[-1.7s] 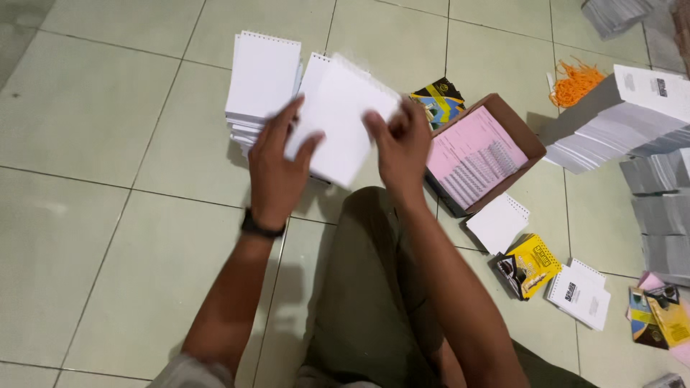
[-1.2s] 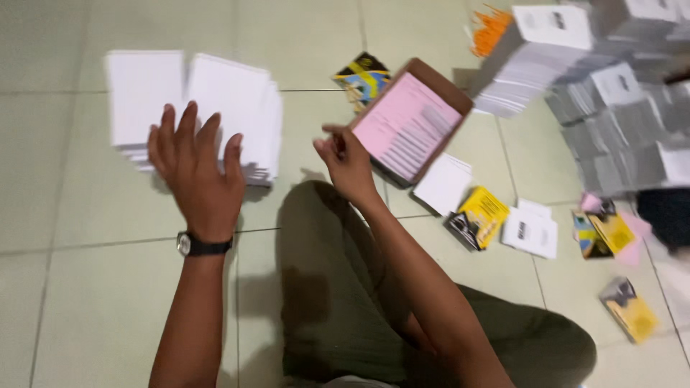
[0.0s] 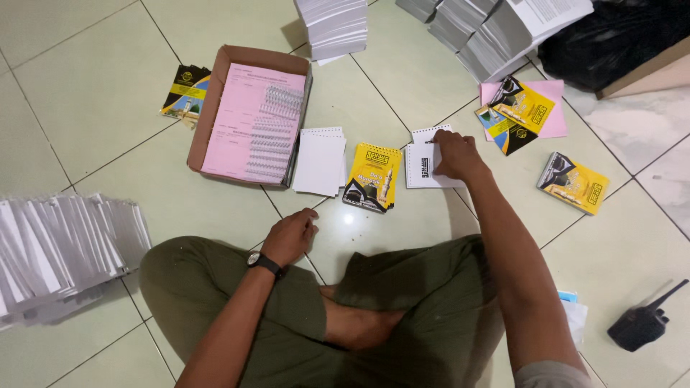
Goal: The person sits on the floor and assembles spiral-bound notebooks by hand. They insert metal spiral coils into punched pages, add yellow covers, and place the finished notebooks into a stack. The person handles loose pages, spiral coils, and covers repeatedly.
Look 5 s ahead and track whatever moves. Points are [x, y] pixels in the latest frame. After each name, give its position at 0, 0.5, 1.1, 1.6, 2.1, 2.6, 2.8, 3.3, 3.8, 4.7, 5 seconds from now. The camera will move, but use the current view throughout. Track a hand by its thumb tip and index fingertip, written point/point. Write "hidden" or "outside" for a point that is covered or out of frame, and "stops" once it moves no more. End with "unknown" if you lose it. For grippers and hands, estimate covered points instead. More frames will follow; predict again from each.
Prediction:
block of punched white pages with logo: [430, 166] [431, 172] [340, 213] [334, 212] [335, 217] [320, 217] [286, 182] [280, 178] [285, 185] [268, 191] [230, 184]
yellow printed notebook cover: [372, 177] [372, 177] [372, 177] [372, 177] [372, 177] [372, 177] [372, 177] [369, 175] [368, 184] [290, 188] [248, 178]
left hand: [311, 228]/[315, 218] [309, 232]/[314, 222] [323, 221]/[317, 208] [318, 225]/[315, 212] [319, 227]/[317, 221] [313, 221]/[301, 198] [277, 186]/[270, 169] [274, 179]/[266, 168] [280, 185]/[273, 174] [263, 192]/[258, 176] [224, 183]/[212, 172]
right hand: [438, 174]/[435, 143] [445, 176]/[444, 156] [343, 223]/[351, 211] [348, 227]/[351, 224] [345, 234]/[348, 226] [344, 230]/[357, 197] [351, 211]/[362, 173] [373, 205]/[363, 187] [375, 200]/[370, 196] [328, 191]/[320, 172] [312, 203]/[307, 185]

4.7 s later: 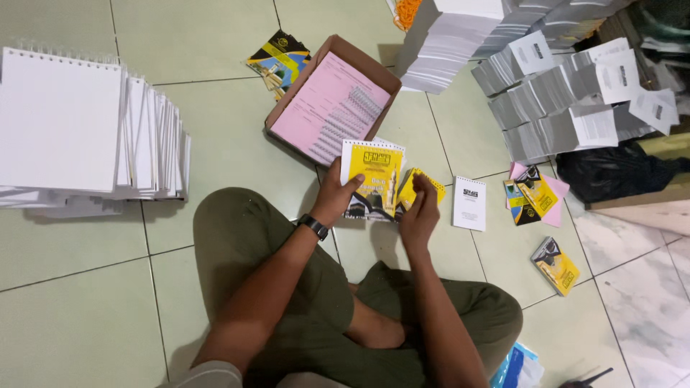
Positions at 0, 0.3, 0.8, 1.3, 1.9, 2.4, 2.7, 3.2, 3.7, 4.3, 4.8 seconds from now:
block of punched white pages with logo: [361, 178] [331, 157] [331, 159] [348, 172] [367, 215] [370, 217] [371, 188] [301, 108] [298, 104] [289, 110] [301, 126]
yellow printed notebook cover: [373, 183] [343, 159] [342, 161] [327, 157] hidden hidden hidden hidden hidden hidden hidden
plain white punched back cover: [391, 169] [391, 169] [384, 167] [357, 172] [368, 216] [371, 218] [372, 189] [301, 106] [298, 101] [289, 110] [301, 126]
bunch of metal spiral coils: hidden hidden hidden hidden hidden hidden hidden [367, 97] [376, 71] [324, 215] [330, 204]
left hand: [365, 177]/[361, 161] [335, 155]/[324, 141] [331, 155]/[320, 143] [346, 155]/[344, 147] [362, 228]/[355, 203] [362, 217]/[353, 198] [369, 179]/[359, 156] [294, 101]/[286, 99] [290, 100]/[283, 98] [282, 114]/[271, 109] [293, 123]/[283, 117]
right hand: [416, 199]/[414, 180] [368, 204]/[369, 185] [378, 197]/[375, 194] [364, 206]/[363, 184] [363, 231]/[373, 220] [366, 229]/[372, 225] [367, 212]/[374, 199] [372, 108]/[374, 92] [369, 82]/[376, 62] [333, 245]/[361, 220] [327, 220]/[347, 201]

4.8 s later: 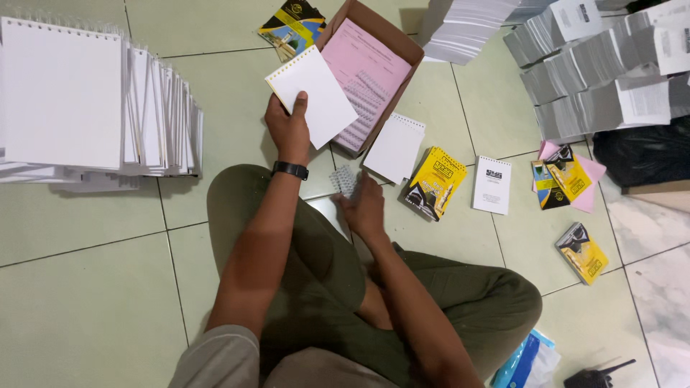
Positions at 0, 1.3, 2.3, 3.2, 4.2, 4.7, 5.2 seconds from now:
block of punched white pages with logo: [313, 97] [296, 84] [291, 85] [303, 88] [300, 90] [308, 92] [313, 90]
plain white punched back cover: [313, 97] [296, 84] [291, 85] [303, 88] [300, 90] [308, 92] [313, 90]
bunch of metal spiral coils: [344, 181] [320, 168] [429, 211] [356, 212] stops
left hand: [305, 94]/[295, 87] [288, 82]/[277, 76] [280, 84]/[274, 79] [294, 88]/[286, 82] [292, 86]/[286, 83] [300, 90]/[292, 84] [303, 88]/[298, 85]
right hand: [340, 197]/[362, 177] [342, 179]/[349, 174] [421, 226]/[419, 209] [391, 209]/[396, 192] [434, 236]/[440, 224] [360, 240]/[357, 218] [369, 256]/[379, 221]

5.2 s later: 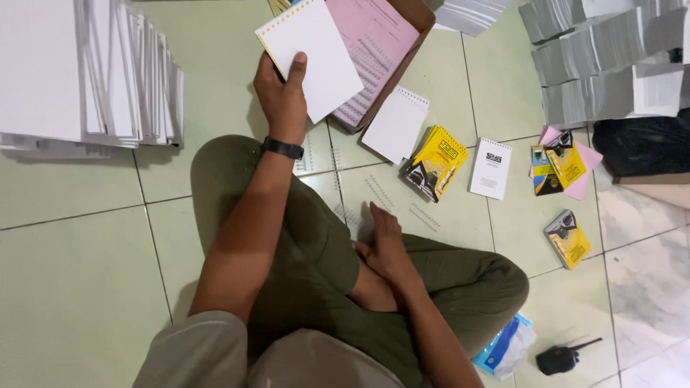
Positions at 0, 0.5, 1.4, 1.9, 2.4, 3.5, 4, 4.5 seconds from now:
block of punched white pages with logo: [310, 59] [335, 80] [409, 293] [417, 301] [416, 298] [406, 309] [403, 308] [404, 314]
plain white punched back cover: [310, 59] [335, 80] [409, 293] [417, 301] [416, 298] [406, 309] [403, 308] [404, 314]
metal spiral coil: [424, 217] [418, 215] [507, 283] [477, 285] [474, 279] [460, 296] [453, 287] [454, 290]
left hand: [300, 55]/[293, 51] [328, 73]/[322, 66] [418, 284]/[417, 261] [432, 289]/[429, 254] [428, 288]/[421, 253] [405, 293]/[417, 265] [408, 300]/[410, 285] [410, 304]/[407, 291]
right hand: [361, 243]/[374, 207] [421, 232]/[420, 226] [489, 282]/[499, 280] [450, 275]/[459, 263] [449, 273]/[459, 256] [425, 286]/[428, 276] [429, 276]/[431, 272] [430, 282]/[431, 284]

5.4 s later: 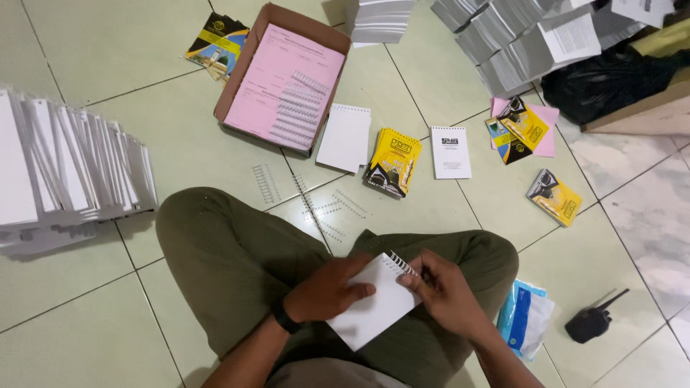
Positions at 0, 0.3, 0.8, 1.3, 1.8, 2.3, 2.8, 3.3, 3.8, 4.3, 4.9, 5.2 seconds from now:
block of punched white pages with logo: [373, 301] [372, 293] [364, 276] [358, 276] [359, 285] [364, 292] [370, 290] [367, 292] [368, 299] [348, 302] [262, 276] [232, 225]
plain white punched back cover: [373, 301] [372, 293] [364, 276] [358, 276] [359, 285] [364, 292] [370, 290] [367, 292] [368, 299] [348, 302] [262, 276] [232, 225]
metal spiral coil: [404, 266] [402, 256] [385, 237] [376, 236] [382, 252] [378, 260] [385, 260] [387, 263] [388, 269] [370, 265] [281, 227] [229, 175]
left hand: [375, 285]/[376, 265] [373, 277]/[371, 267] [362, 259]/[363, 252] [356, 259]/[359, 244] [354, 273]/[350, 267] [356, 280]/[358, 271] [363, 281]/[366, 272] [358, 286]/[364, 274] [357, 290]/[366, 268] [346, 289]/[352, 263] [257, 269]/[255, 243] [218, 221]/[209, 206]
right hand: [401, 273]/[407, 278] [398, 268]/[411, 272] [392, 253]/[397, 248] [386, 252]/[396, 245] [389, 265]/[404, 263] [377, 271]/[396, 269] [373, 271]/[387, 263] [375, 280]/[380, 269] [381, 291]/[402, 281] [355, 271]/[371, 269] [283, 245]/[291, 237] [239, 231]/[242, 193]

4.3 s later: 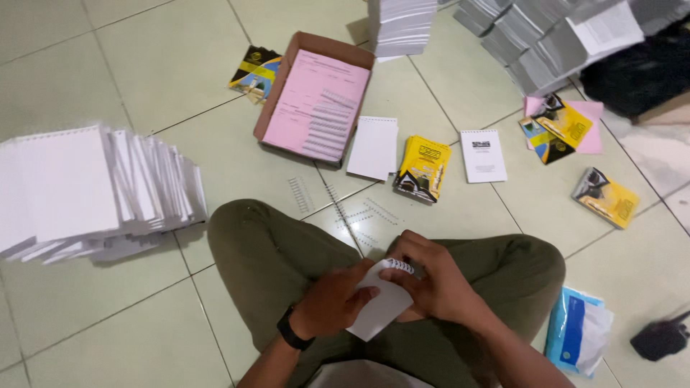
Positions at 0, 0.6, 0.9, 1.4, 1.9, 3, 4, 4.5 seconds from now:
block of punched white pages with logo: [377, 300] [297, 275] [270, 230] [230, 166] [233, 179] stops
block of punched white pages with logo: [483, 156] [483, 156] [483, 156] [483, 156] [483, 156] [479, 157] [452, 205] [452, 204]
plain white punched back cover: [377, 300] [297, 275] [270, 230] [230, 166] [233, 179] stops
metal spiral coil: [399, 265] [313, 230] [267, 186] [224, 137] [228, 154] stops
left hand: [375, 288]/[381, 264] [293, 269]/[291, 246] [258, 226]/[250, 215] [248, 231]/[253, 230] [252, 226]/[258, 226] [328, 219]/[329, 208] [437, 208]/[432, 192] [433, 211]/[430, 198]
right hand: [383, 269]/[398, 268] [316, 247]/[322, 239] [276, 235]/[278, 201] [239, 161]/[247, 156] [283, 171]/[282, 166] [471, 172]/[489, 166] [457, 215]/[460, 211] [454, 212]/[457, 214]

